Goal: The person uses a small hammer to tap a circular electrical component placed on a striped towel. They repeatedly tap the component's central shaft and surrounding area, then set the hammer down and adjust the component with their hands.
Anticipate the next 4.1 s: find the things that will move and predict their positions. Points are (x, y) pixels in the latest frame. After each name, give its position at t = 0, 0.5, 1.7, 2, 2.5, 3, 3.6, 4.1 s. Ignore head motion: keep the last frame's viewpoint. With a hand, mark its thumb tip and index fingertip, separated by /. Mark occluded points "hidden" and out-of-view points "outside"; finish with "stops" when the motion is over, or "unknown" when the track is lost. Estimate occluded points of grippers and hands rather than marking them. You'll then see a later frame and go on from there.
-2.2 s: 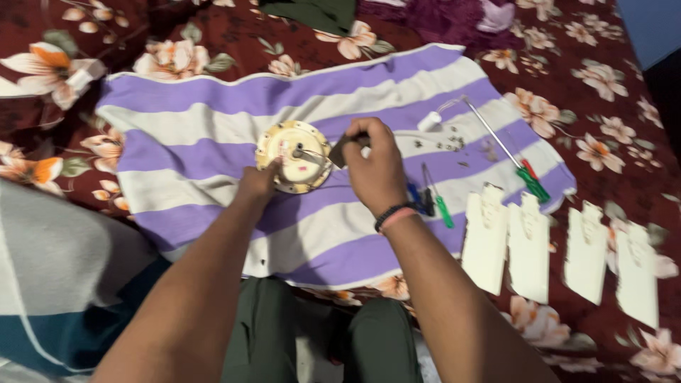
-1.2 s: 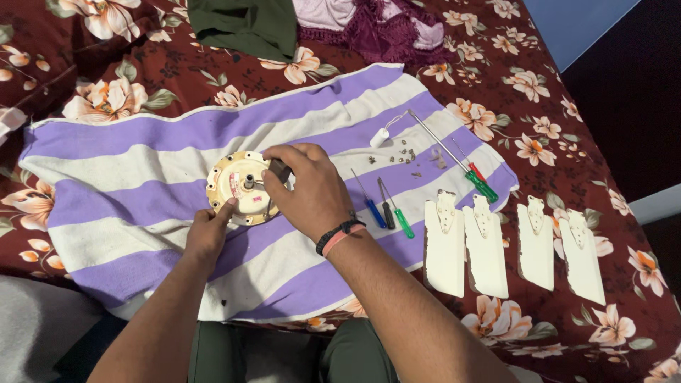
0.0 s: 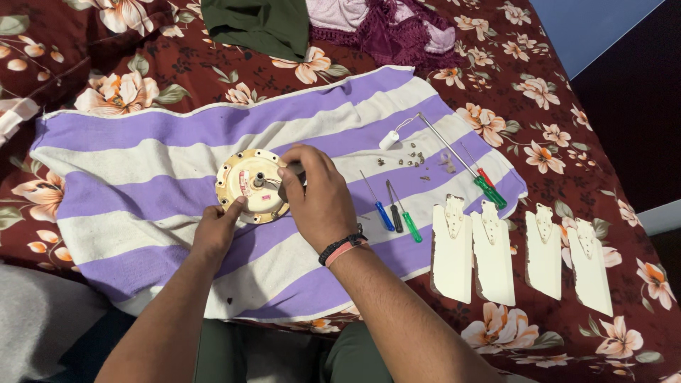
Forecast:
right hand: (280, 168)/(288, 157) (289, 189)/(274, 148) (283, 193)/(291, 153) (298, 197)/(275, 162) (272, 189)/(272, 175) (284, 190)/(275, 156) (278, 186)/(288, 156) (273, 195)/(280, 158)

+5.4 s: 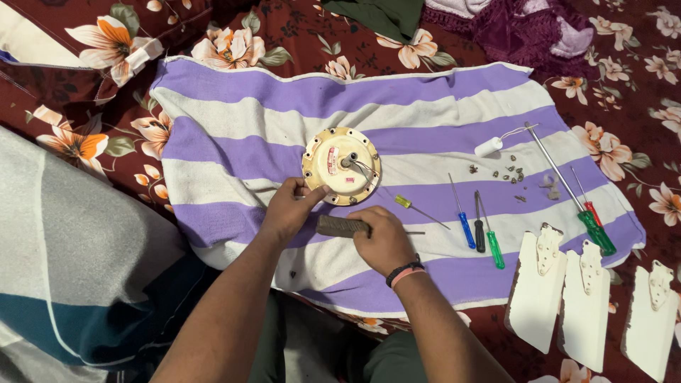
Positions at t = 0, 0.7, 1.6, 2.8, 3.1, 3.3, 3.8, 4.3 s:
small metal screw: hidden hidden (366, 200) hidden hidden hidden (467, 171) (467, 171)
left hand: (325, 191)/(312, 190) (322, 191)/(312, 186) (323, 189)/(312, 186) (325, 184)/(310, 174) stops
right hand: (362, 230)/(352, 219) (351, 201)/(355, 198) (363, 202)/(369, 198) (459, 163)/(464, 162) (466, 166)/(467, 167) (461, 168)/(464, 167) (459, 177)/(473, 165) (363, 230)/(373, 208)

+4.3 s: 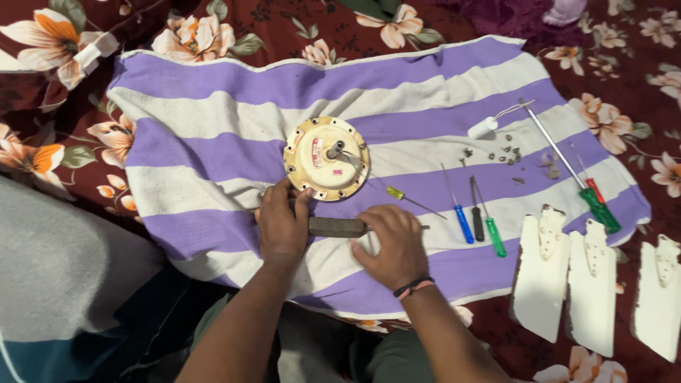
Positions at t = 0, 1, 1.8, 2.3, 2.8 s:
dark metal block hammer: (337, 228) (362, 193) (365, 189) (369, 188) (426, 149)
left hand: (310, 191)/(293, 181) (306, 173)/(294, 180) (316, 191)/(293, 181) (319, 197)/(293, 181) (325, 205)/(279, 161)
right hand: (355, 239)/(364, 214) (373, 210)/(380, 196) (374, 209)/(377, 193) (376, 209)/(379, 193) (409, 171)/(406, 164)

